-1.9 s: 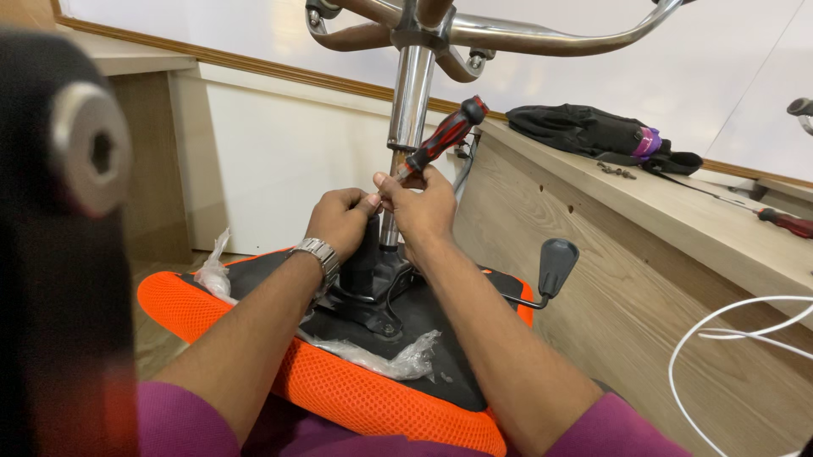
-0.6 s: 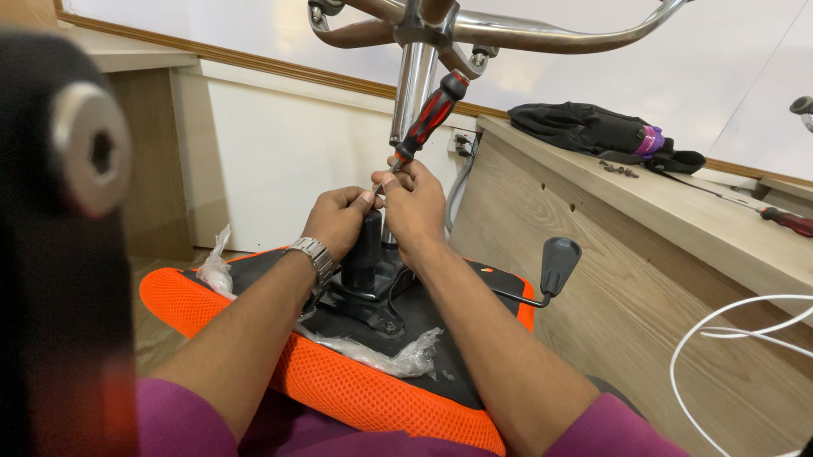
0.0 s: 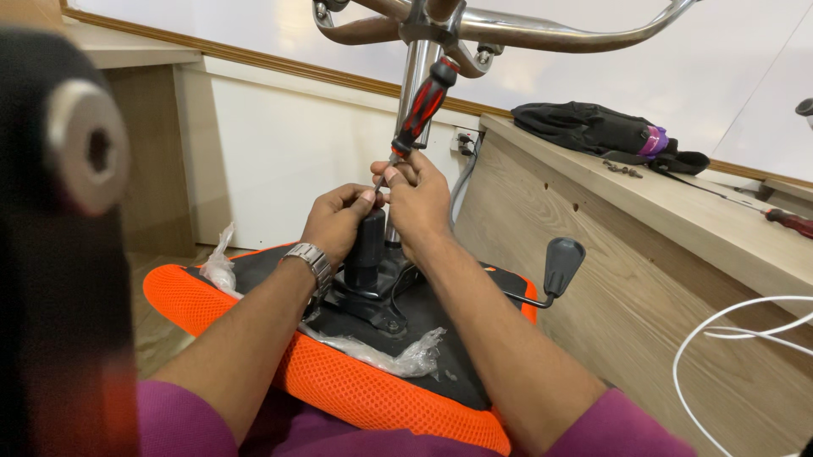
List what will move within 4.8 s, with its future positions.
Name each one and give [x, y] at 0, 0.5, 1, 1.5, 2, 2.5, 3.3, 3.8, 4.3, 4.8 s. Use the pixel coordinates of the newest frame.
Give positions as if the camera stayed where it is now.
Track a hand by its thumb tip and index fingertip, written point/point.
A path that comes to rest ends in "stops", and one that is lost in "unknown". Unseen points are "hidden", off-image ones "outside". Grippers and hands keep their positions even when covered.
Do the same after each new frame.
red and black screwdriver: [412, 131] [437, 151] [441, 159] [431, 149] [422, 138] [364, 134] [406, 130] [426, 141] [424, 142] [405, 135]
left hand: [372, 192]/[384, 197] [383, 200]/[390, 205] [383, 200]/[384, 203] [380, 201]/[381, 197] [381, 199]/[382, 198] [364, 198]/[361, 179] [373, 204]/[371, 192] [380, 206]/[382, 206] [380, 209]/[382, 211] [384, 209]/[387, 204]
right hand: [389, 169]/[385, 153] [411, 178]/[403, 167] [416, 182]/[408, 177] [407, 177]/[402, 180] [397, 177]/[393, 173] [351, 183]/[358, 182] [375, 177]/[381, 177] [386, 180]/[389, 175] [388, 184]/[395, 168] [380, 183]/[384, 172]

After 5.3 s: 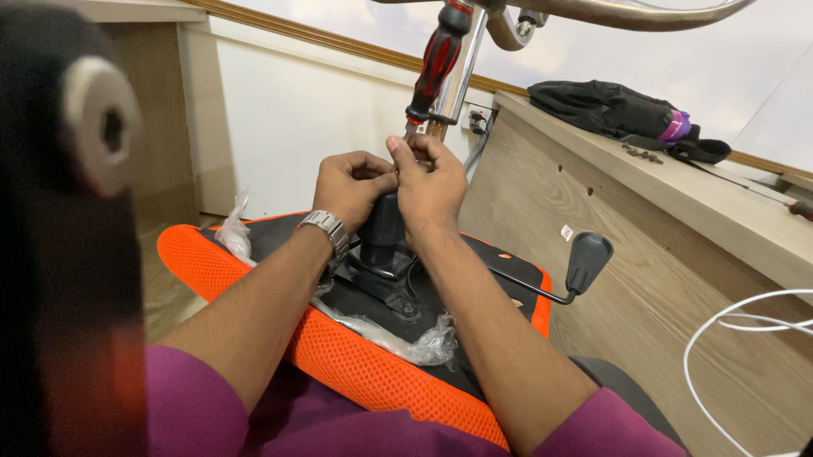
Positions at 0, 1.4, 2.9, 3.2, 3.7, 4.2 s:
red and black screwdriver: [423, 96] [410, 90] [429, 100] [448, 112] [453, 117] [460, 123]
right hand: [394, 142]/[398, 148] [387, 145]/[393, 136] [394, 143]/[396, 141] [406, 147]/[409, 139] [408, 146]/[408, 149] [411, 151]/[412, 152]

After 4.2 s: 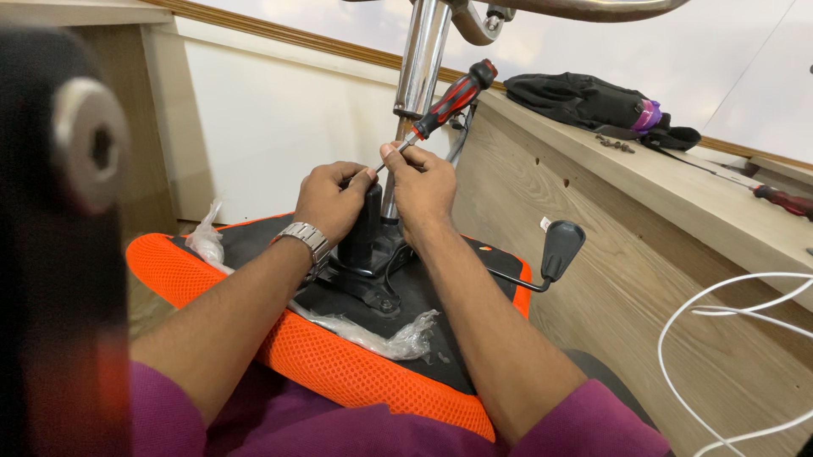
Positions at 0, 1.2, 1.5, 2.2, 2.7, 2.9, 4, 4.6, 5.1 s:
red and black screwdriver: [433, 119] [412, 99] [399, 98] [401, 90] [415, 99] [408, 97] [407, 99] [419, 104] [413, 100]
right hand: [386, 149]/[387, 150] [381, 146]/[379, 132] [365, 132]/[378, 127] [380, 135]/[379, 119] [373, 137]/[385, 126] [374, 142]/[382, 124] [370, 146]/[380, 129] [378, 149]/[380, 141] [379, 144]/[379, 156]

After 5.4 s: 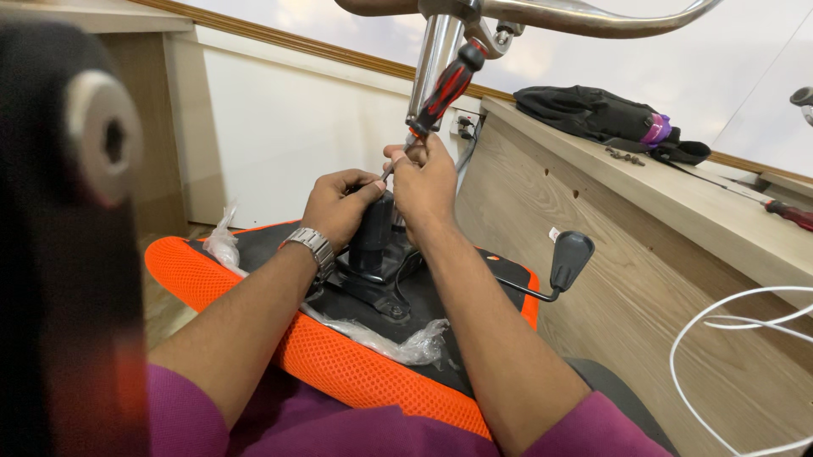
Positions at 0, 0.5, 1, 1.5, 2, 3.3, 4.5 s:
red and black screwdriver: [432, 112] [487, 98] [514, 177] [509, 201] [468, 241] [465, 227] [384, 215]
office chair with orange mesh seat: [385, 267] [389, 258] [376, 246] [385, 252] [383, 250] [365, 268] [370, 277]
left hand: [381, 186]/[384, 187] [400, 198]/[389, 190] [446, 271]/[435, 253] [412, 264]/[412, 248] [386, 267]/[392, 249] [373, 319]/[384, 315] [363, 301]/[355, 297]
right hand: [396, 151]/[400, 137] [456, 114]/[455, 116] [484, 192]/[486, 196] [491, 203]/[488, 220] [462, 231]/[467, 252] [463, 226]/[460, 239] [378, 230]/[381, 224]

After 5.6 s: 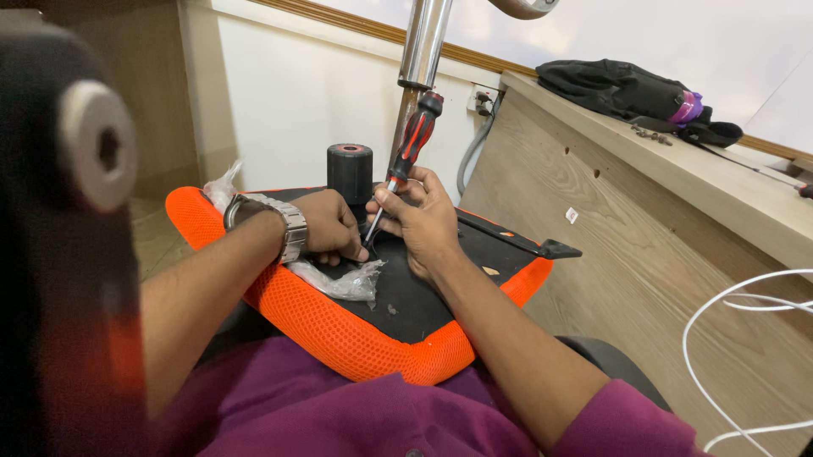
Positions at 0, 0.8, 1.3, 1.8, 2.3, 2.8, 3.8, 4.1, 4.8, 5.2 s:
red and black screwdriver: [401, 168] [404, 173] [393, 172] [390, 157] [389, 148] [385, 150] [388, 156] stops
left hand: [364, 258]/[355, 255] [369, 261]/[372, 250] [371, 243]/[369, 238] [374, 249]/[374, 242] stops
right hand: [378, 192]/[394, 174] [380, 202]/[391, 181] [374, 205]/[376, 182] [358, 112]/[375, 150] [356, 110]/[374, 152] [355, 105]/[380, 150] [360, 114]/[380, 147] [351, 120]/[368, 148] [351, 111]/[389, 135] [348, 109]/[367, 133]

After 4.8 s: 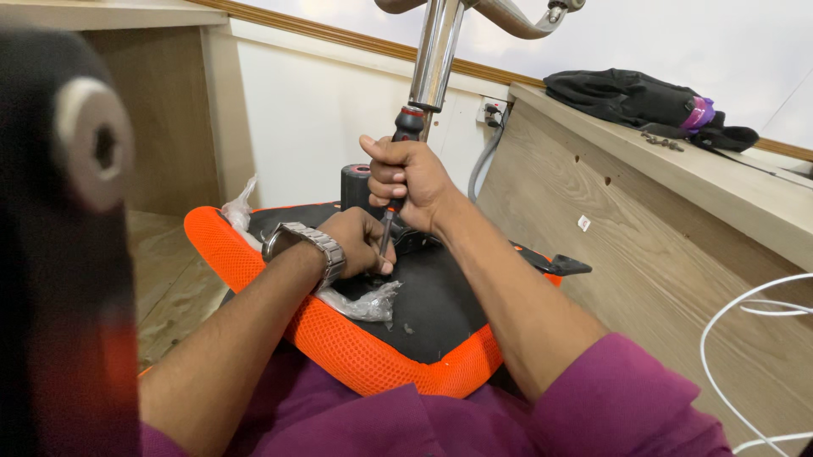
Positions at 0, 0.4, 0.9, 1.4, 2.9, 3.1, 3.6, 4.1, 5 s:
right hand: [364, 138]/[401, 160] [361, 136]/[379, 157] [359, 132]/[391, 153] [356, 135]/[376, 157] [375, 138]/[390, 156] [368, 137]/[385, 156] [376, 146]/[386, 160] [370, 186]/[383, 189] [390, 196]/[393, 188]

